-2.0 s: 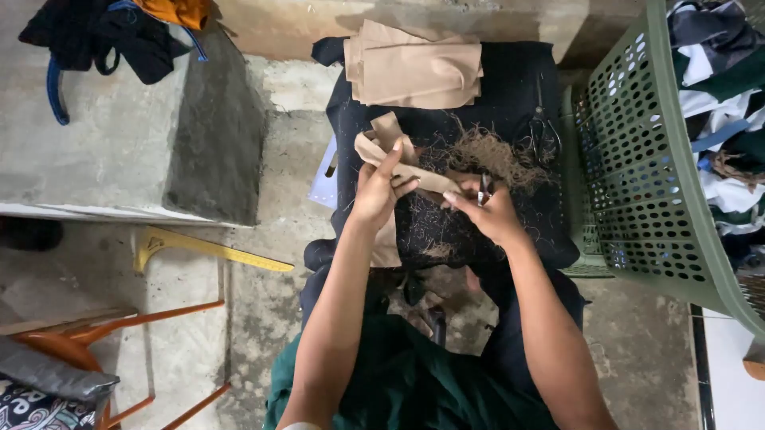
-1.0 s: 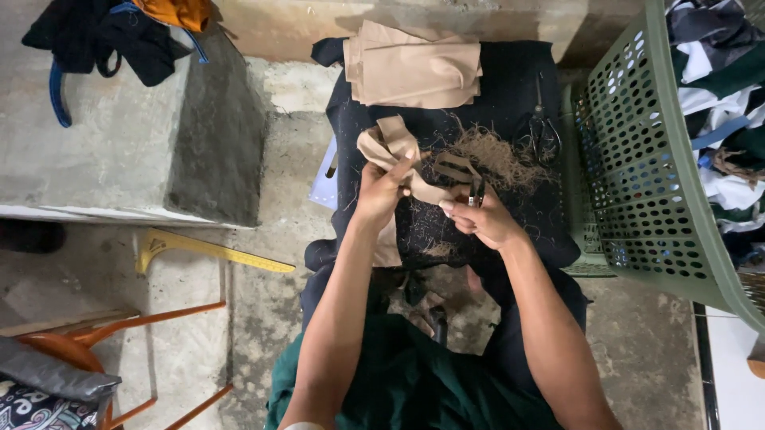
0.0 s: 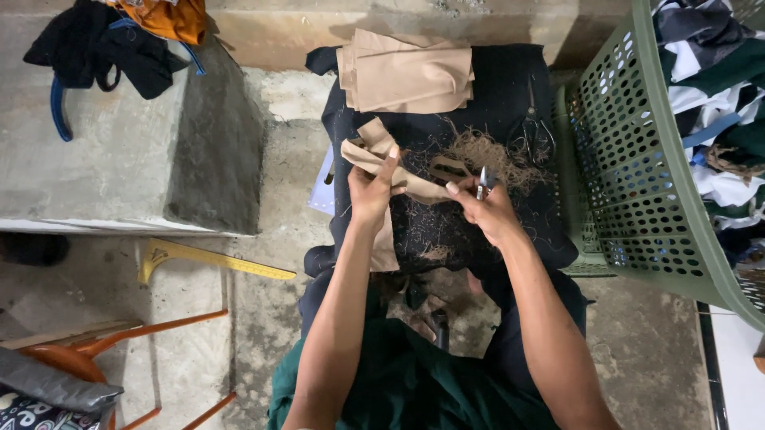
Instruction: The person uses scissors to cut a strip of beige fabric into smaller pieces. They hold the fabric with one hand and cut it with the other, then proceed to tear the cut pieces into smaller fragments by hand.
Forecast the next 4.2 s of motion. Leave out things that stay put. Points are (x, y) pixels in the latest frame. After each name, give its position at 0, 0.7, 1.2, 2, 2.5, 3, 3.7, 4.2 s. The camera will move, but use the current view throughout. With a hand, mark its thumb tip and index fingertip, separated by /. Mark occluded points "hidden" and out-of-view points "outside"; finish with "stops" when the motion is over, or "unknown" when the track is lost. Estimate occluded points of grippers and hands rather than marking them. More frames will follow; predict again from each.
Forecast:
long beige fabric strip: (412, 183) (423, 173) (427, 166) (434, 150) (445, 154) (446, 156) (447, 167) (435, 161)
small metal thread snips: (482, 183) (506, 177) (526, 173) (556, 171) (574, 172) (596, 174) (559, 177) (493, 185)
left hand: (396, 149)/(386, 155) (387, 147)/(386, 152) (372, 153)/(378, 163) (359, 144)/(360, 143) (341, 144)/(350, 135) (327, 133)/(345, 144) (372, 153)/(377, 152) (449, 172)/(451, 164)
right hand: (449, 188)/(455, 191) (463, 186)/(472, 172) (484, 168)/(488, 165) (519, 153)/(517, 156) (548, 151)/(542, 156) (575, 152)/(566, 156) (542, 152)/(536, 164) (460, 181)/(463, 165)

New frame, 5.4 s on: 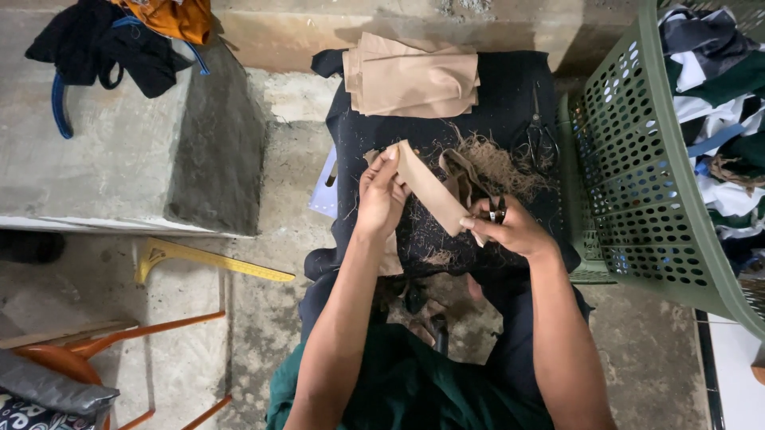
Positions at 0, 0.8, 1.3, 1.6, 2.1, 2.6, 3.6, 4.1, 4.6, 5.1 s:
long beige fabric strip: (435, 195) (447, 185) (465, 166) (467, 168) (464, 171) (458, 191) (458, 201) (455, 208) (459, 200) (465, 188)
small metal thread snips: (496, 210) (545, 193) (562, 195) (566, 195) (569, 196) (565, 179) (503, 194) (510, 192) (545, 184) (577, 184)
left hand: (394, 155)/(404, 151) (374, 151)/(377, 136) (390, 149)/(390, 152) (390, 149)/(390, 164) (370, 141)/(377, 170) (404, 158)/(376, 142) (467, 210)/(465, 204) (448, 205)/(450, 209) (430, 191)/(419, 198) (422, 196)/(421, 189)
right hand: (461, 223)/(470, 229) (510, 199)/(517, 207) (572, 163)/(568, 184) (578, 161)/(573, 187) (583, 164)/(575, 188) (527, 171)/(530, 182) (463, 194)/(467, 199) (470, 191)/(476, 206) (501, 168)/(513, 185) (538, 164)/(547, 185)

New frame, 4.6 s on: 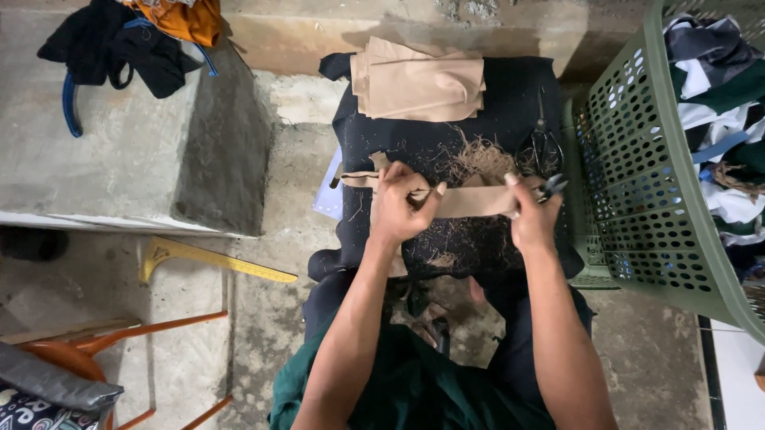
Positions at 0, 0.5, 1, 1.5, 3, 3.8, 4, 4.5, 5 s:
long beige fabric strip: (464, 202) (470, 191) (475, 195) (484, 183) (484, 198) (468, 204) (462, 198) (469, 195) (479, 186)
small metal thread snips: (550, 188) (582, 188) (592, 190) (583, 193) (518, 217) (540, 208) (543, 209) (574, 205) (603, 203)
left hand: (436, 193)/(425, 200) (428, 197)/(427, 191) (421, 193)/(426, 193) (400, 186)/(413, 178) (482, 214)/(481, 207) (457, 212)/(459, 205) (444, 206)/(446, 200) (420, 200)/(420, 192) (395, 186)/(398, 175)
right hand: (506, 171)/(518, 188) (543, 168)/(552, 189) (555, 168)/(570, 186) (560, 162)/(553, 181) (507, 188)/(508, 202) (538, 178)/(532, 194) (540, 178)/(534, 194) (567, 171)/(562, 189) (597, 173)/(582, 200)

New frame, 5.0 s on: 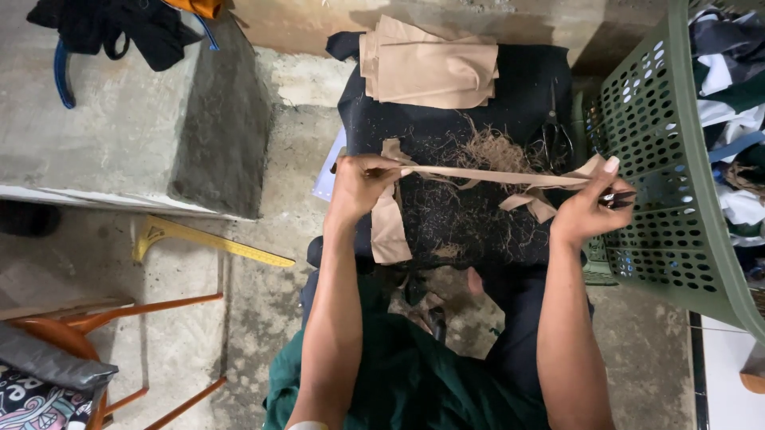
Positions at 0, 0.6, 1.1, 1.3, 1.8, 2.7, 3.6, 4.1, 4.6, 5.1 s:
long beige fabric strip: (490, 176) (485, 184) (481, 183) (479, 187) (468, 186) (471, 186) (466, 185) stops
small metal thread snips: (616, 198) (575, 185) (499, 194) (495, 194) (511, 191) (499, 192) (503, 188) (506, 189) (517, 182) (521, 186)
left hand: (404, 173)/(408, 162) (404, 175)/(409, 166) (442, 190)/(457, 171) (449, 201)/(462, 169) (446, 186)/(453, 175) (464, 202)/(464, 181) (458, 196)/(471, 194) (458, 195)/(464, 178) (459, 195)/(466, 194) (465, 200)/(459, 164)
right hand: (612, 167)/(594, 194) (561, 152)/(556, 169) (474, 185)/(474, 162) (464, 192)/(456, 181) (475, 185)/(477, 186) (465, 192)/(468, 194) (473, 185)/(473, 174) (463, 182)/(471, 173) (476, 181)/(479, 166) (471, 175)/(484, 170)

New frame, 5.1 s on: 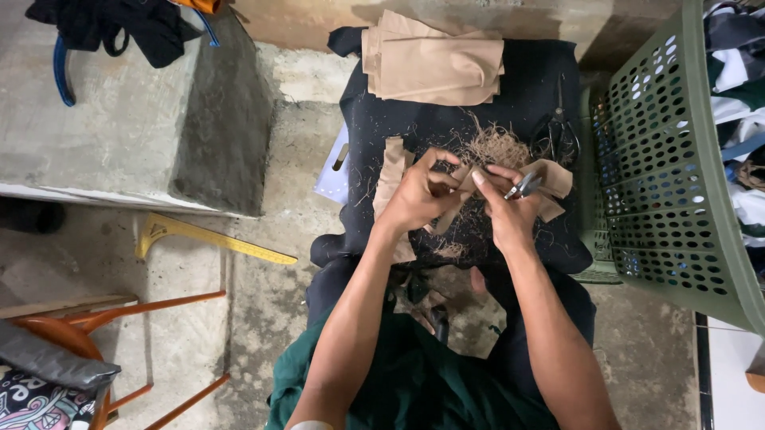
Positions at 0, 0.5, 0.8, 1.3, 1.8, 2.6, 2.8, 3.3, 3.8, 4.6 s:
small metal thread snips: (525, 185) (529, 184) (529, 183) (522, 185) (503, 193) (486, 194) stops
left hand: (467, 200)/(462, 164) (464, 194)/(477, 184) (462, 198)/(478, 187) (466, 195)/(474, 186) (463, 200)/(471, 181) (462, 193)/(470, 165) stops
right hand: (474, 174)/(487, 169) (481, 172)/(495, 168) (480, 173)/(493, 170) (476, 172)/(489, 172) (513, 171)/(488, 174) (466, 185)/(483, 222) (467, 185)/(482, 220) (467, 185)/(468, 212) (468, 185)/(469, 213) (474, 187)/(473, 211)

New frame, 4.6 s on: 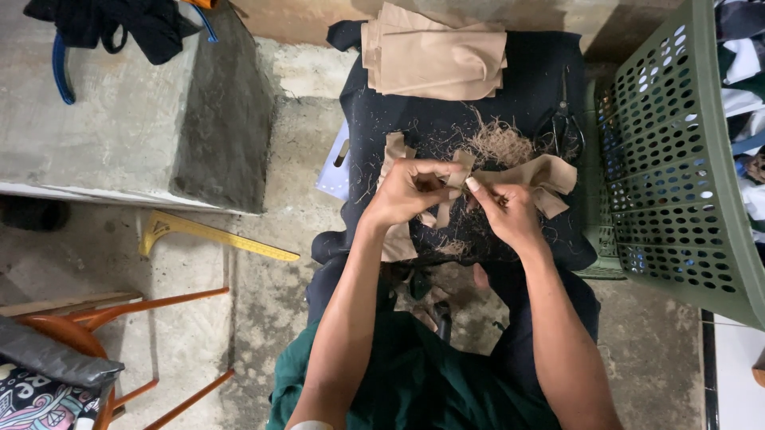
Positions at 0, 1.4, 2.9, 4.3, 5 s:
right hand: (475, 183)/(474, 207) (467, 185)/(475, 218) (467, 189)/(480, 223) (468, 185)/(487, 222) (467, 187)/(478, 220)

